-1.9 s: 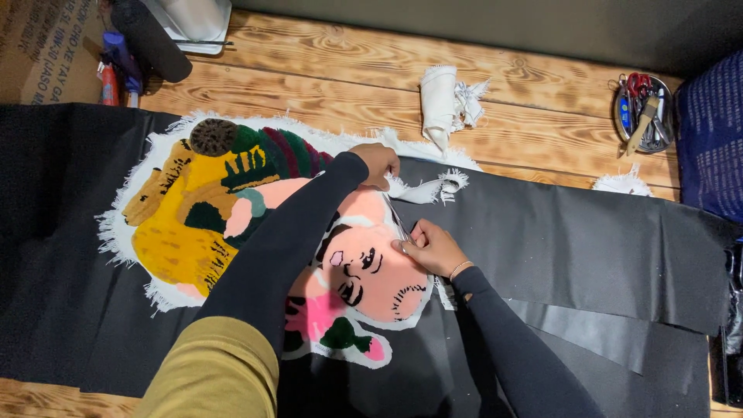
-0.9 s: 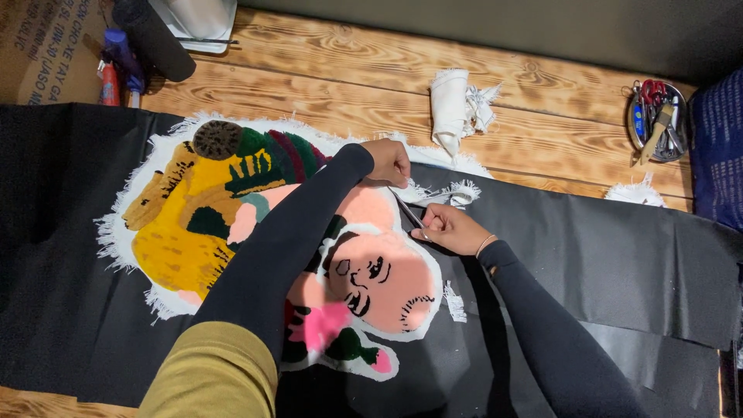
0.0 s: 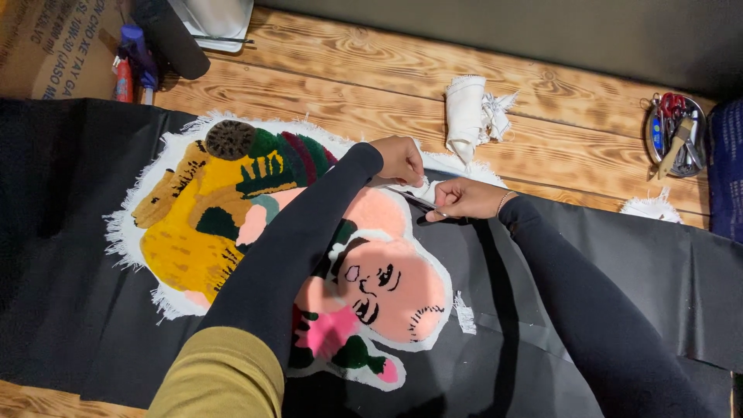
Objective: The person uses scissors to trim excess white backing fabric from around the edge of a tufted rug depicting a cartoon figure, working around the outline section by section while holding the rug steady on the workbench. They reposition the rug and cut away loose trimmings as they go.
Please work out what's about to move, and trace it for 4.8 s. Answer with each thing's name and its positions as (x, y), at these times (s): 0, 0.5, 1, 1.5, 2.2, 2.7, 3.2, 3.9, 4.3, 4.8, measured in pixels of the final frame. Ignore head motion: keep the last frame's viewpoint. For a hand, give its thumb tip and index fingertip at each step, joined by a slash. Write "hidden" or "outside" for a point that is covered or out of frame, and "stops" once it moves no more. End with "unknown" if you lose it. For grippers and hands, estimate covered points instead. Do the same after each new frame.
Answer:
metal scissors: (425, 206) (425, 203) (420, 199) (419, 198) (417, 205) (413, 207) (410, 199) (403, 204) (397, 205) (394, 207)
frayed white fabric strip: (425, 189) (422, 186) (420, 181) (422, 178) (420, 170) (424, 169) (420, 164) (430, 168) stops
left hand: (420, 185)/(418, 183) (420, 180)/(418, 180) (422, 176)/(421, 176) (425, 171)/(425, 171) (383, 176)/(382, 172) (387, 179)/(387, 168) (389, 177)/(389, 170) (390, 173)/(391, 169) (389, 170)/(388, 167) (388, 166)/(387, 163)
right hand: (429, 218)/(449, 213) (429, 216)/(445, 210) (427, 212)/(440, 207) (426, 212)/(439, 205) (428, 228)/(445, 212) (417, 228)/(437, 214) (422, 211)/(436, 202) (402, 223)/(424, 213) (393, 224)/(419, 219) (390, 226)/(412, 219)

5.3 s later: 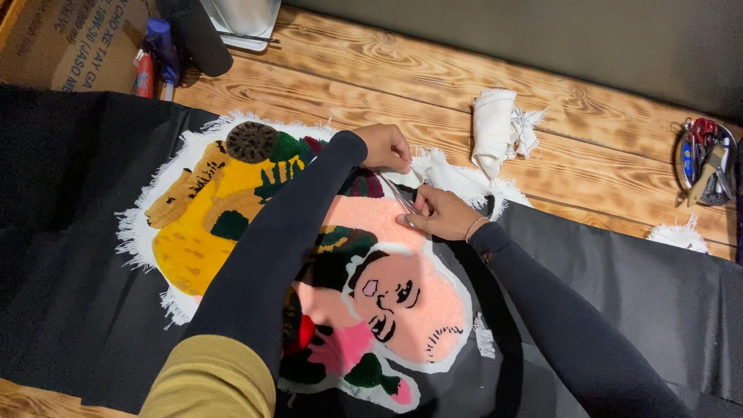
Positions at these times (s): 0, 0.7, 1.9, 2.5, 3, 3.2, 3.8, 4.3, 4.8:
tufted cartoon rug: (313, 250) (313, 250) (313, 250) (313, 250) (299, 277) (301, 271) (291, 264) (300, 283) (298, 283)
metal scissors: (405, 202) (403, 194) (398, 186) (396, 188) (460, 265) (476, 291) (479, 313) (519, 268) (478, 374)
frayed white fabric strip: (449, 176) (445, 170) (425, 159) (426, 158) (441, 180) stops
left hand: (407, 172)/(408, 167) (410, 165)/(410, 161) (411, 148)/(409, 148) (408, 147)/(407, 147) (242, 192)/(226, 175) (180, 231)/(135, 219) (192, 261)/(135, 243) (169, 319)/(116, 315) (185, 307)/(188, 313)
right hand: (399, 221)/(426, 216) (400, 212)/(426, 206) (402, 200)/(425, 197) (397, 204)/(417, 199) (457, 290)/(471, 287) (471, 315)/(474, 314) (473, 336)/(483, 334) (490, 279)/(507, 293) (458, 386)/(468, 392)

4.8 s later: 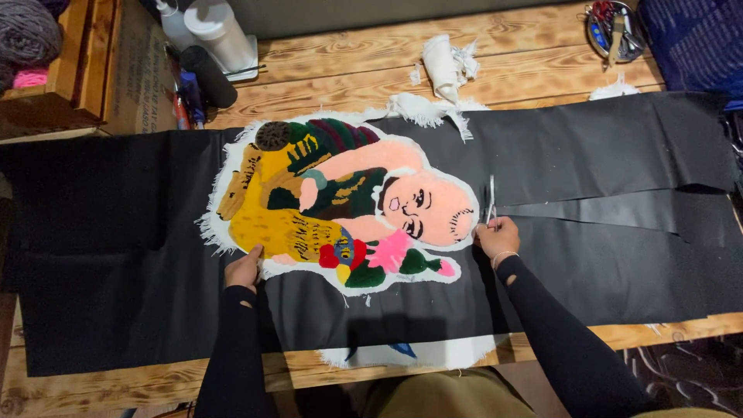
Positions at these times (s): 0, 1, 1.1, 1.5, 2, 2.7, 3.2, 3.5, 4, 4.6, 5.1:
tufted cartoon rug: (334, 207) (434, 218) (447, 217) (457, 219) (459, 221) (461, 205) stops
metal scissors: (491, 207) (630, 163) (643, 165) (650, 162) (536, 146) (496, 122) (487, 117) (478, 115) (472, 110) stops
frayed white fabric strip: (421, 110) (421, 110) (421, 110) (421, 110) (421, 110) (444, 112) (454, 113) (463, 112) stops
left hand: (257, 245)/(261, 254) (368, 280)/(367, 279) (383, 282)/(381, 283) (356, 265)/(359, 263) (373, 191)/(361, 189) (437, 119)/(440, 114) (442, 118)/(446, 110) (448, 114)/(452, 114) (451, 111)/(453, 109) (454, 106)/(455, 105) (454, 104)/(456, 103)
right hand: (480, 223)/(489, 225) (602, 188)/(622, 186) (617, 191)/(635, 188) (622, 181)/(638, 181) (531, 164)/(535, 172) (511, 134)/(510, 128) (498, 129)/(502, 121) (493, 122)/(492, 116) (485, 119)/(485, 114) (487, 117)/(490, 116) (481, 118)/(486, 115)

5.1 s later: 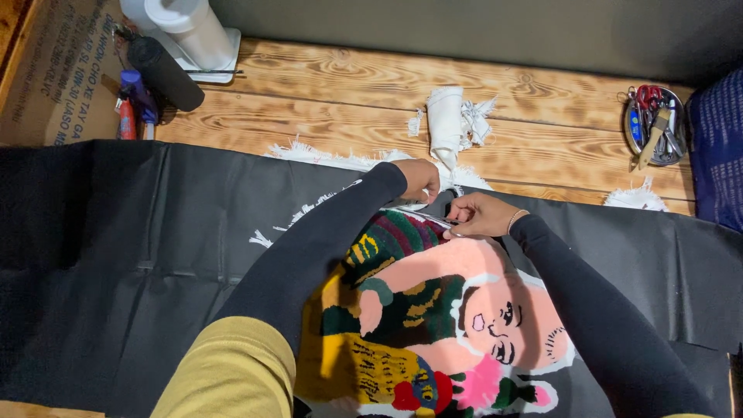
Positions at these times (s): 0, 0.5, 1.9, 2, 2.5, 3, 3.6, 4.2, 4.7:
metal scissors: (437, 219) (434, 221) (425, 215) (425, 215) (420, 212) (412, 212) (408, 210) (400, 208) (399, 206)
frayed white fabric strip: (446, 180) (447, 180) (418, 178) (418, 178) (417, 176) (412, 174) (407, 172) (398, 169) (397, 167)
left hand: (424, 201)/(427, 200) (426, 200)/(430, 199) (387, 204)/(384, 200) (389, 202)/(386, 200) (392, 203)/(388, 198) (393, 198)/(393, 195) (382, 205)/(380, 197) (383, 203)/(380, 196) (378, 196)/(384, 196)
right hand: (448, 236)/(455, 231) (443, 237)/(449, 232) (437, 231)/(446, 223) (436, 231)/(444, 223) (432, 227)/(439, 220) (423, 228)/(432, 220) (419, 226)/(428, 216) (414, 218)/(419, 212) (414, 215)/(417, 211)

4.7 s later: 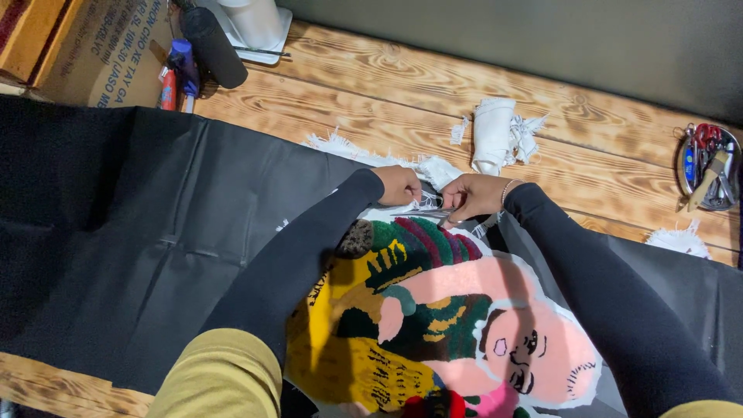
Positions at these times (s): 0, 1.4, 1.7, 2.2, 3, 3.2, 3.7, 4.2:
metal scissors: (433, 214) (428, 211) (427, 210) (422, 212) (410, 218) (409, 219) (405, 215) (392, 214)
frayed white fabric strip: (435, 174) (434, 170) (434, 169) (434, 170) (396, 188) stops
left hand: (410, 199)/(416, 200) (401, 207)/(399, 199) (402, 205)/(400, 198) (402, 200)/(401, 193) (371, 207)/(377, 189) (378, 206)/(378, 192) stops
right hand: (447, 225)/(450, 221) (445, 222)/(446, 217) (443, 219)/(444, 215) (436, 224)/(440, 220) (424, 234)/(431, 227) (421, 234)/(428, 227) (419, 231)/(426, 226) (405, 228)/(415, 222)

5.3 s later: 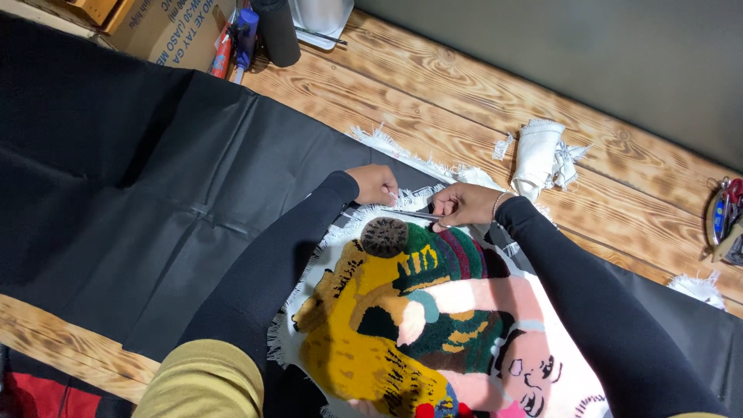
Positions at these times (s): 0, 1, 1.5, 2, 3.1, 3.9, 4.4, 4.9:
metal scissors: (425, 216) (413, 211) (412, 211) (405, 211) (400, 208) (458, 170) (493, 196) (493, 172)
frayed white fabric strip: (418, 197) (401, 199) (399, 199) (394, 199) (388, 200) (415, 197) (437, 188) (477, 179)
left hand: (394, 206)/(393, 197) (379, 205)/(379, 199) (378, 204)/(377, 200) (379, 203)/(378, 200) (368, 206)/(371, 198) (374, 207)/(374, 201) (423, 198)/(411, 183) (466, 186)/(462, 183)
right hand: (434, 229)/(444, 225) (426, 227)/(433, 220) (424, 223)/(427, 219) (416, 223)/(422, 217) (413, 220)/(416, 214) (474, 190)/(475, 180) (472, 216)/(501, 191) (487, 194)/(498, 187)

